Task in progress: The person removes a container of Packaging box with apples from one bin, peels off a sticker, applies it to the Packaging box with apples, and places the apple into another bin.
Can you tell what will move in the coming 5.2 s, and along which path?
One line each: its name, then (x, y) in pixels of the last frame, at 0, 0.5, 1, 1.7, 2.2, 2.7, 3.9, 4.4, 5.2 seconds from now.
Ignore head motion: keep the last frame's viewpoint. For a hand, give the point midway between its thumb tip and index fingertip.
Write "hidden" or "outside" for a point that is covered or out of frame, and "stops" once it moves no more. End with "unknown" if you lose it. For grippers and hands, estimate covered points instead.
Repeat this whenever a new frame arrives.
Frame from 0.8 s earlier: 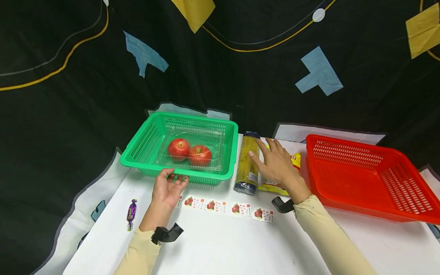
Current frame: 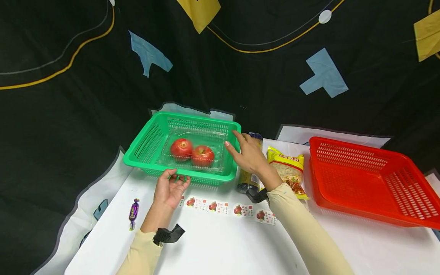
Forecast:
right hand: (224, 136) (212, 129) (209, 128) (205, 132) (203, 138) (204, 144) (205, 148) (209, 144) (219, 139)

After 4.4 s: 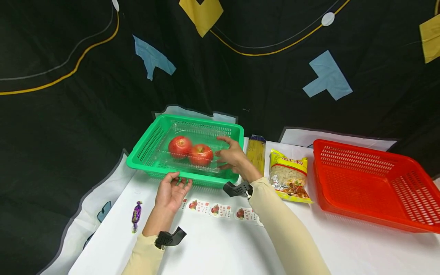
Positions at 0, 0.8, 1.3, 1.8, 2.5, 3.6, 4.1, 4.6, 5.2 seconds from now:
clear plastic box with two apples: (192, 148) (198, 145) (215, 137) (245, 137) (293, 139) (365, 162) (369, 164) (372, 166) (342, 175)
right hand: (211, 146) (222, 141) (243, 134) (273, 136) (321, 139) (399, 160) unknown

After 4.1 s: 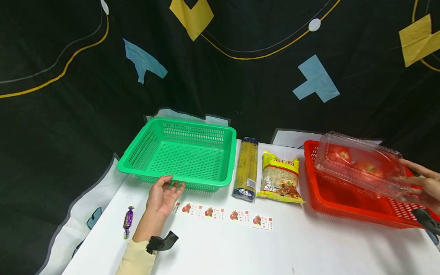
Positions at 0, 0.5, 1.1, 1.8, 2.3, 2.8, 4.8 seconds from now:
clear plastic box with two apples: (356, 163) (359, 165) (331, 175) (302, 209) (287, 233) (270, 245) (266, 244)
left hand: (166, 176) (166, 176) (166, 175) (166, 175) (166, 175) (165, 176) (176, 194)

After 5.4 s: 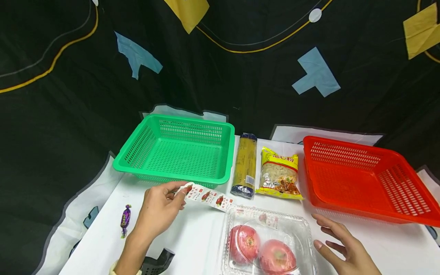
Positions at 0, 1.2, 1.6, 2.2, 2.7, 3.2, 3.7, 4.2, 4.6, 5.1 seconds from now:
strip of fruit stickers on white backing: (225, 202) (229, 204) (230, 201) (226, 208) (226, 210) (224, 210) (222, 205) (217, 207) (217, 208) (220, 210)
white apple label sticker: (190, 191) (220, 200) (223, 199) (223, 205) (224, 207) (225, 207) (233, 209) (259, 228) (266, 240) (267, 240)
left hand: (183, 187) (214, 191) (220, 195) (218, 194) (219, 195) (218, 195) (203, 193) (173, 193) (162, 195) (166, 196)
right hand: (303, 225) (227, 199) (221, 196) (220, 198) (219, 199) (222, 202) (230, 211) (259, 220) (266, 233) (264, 233)

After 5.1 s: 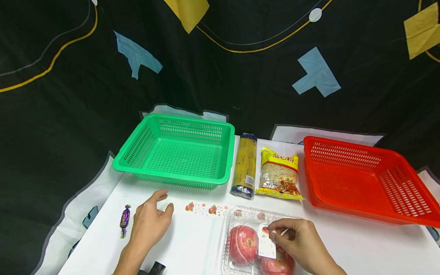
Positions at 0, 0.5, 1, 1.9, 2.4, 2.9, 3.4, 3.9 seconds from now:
left hand: (165, 196) (177, 196) (198, 202) (219, 196) (241, 160) (246, 165) (225, 221) (227, 234)
right hand: (263, 233) (260, 233) (256, 238) (266, 219) (278, 174) (278, 188) (302, 201) (334, 207)

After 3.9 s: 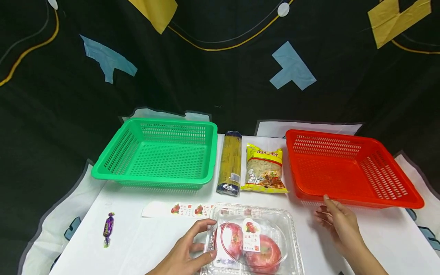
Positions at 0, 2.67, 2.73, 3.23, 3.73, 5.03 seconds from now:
clear plastic box with two apples: (251, 241) (326, 160) (328, 159) (344, 153) (343, 158) hidden
white apple label sticker: (251, 235) (320, 147) (323, 147) (340, 142) (343, 149) hidden
left hand: (210, 233) (283, 149) (286, 148) (306, 142) (314, 148) unknown

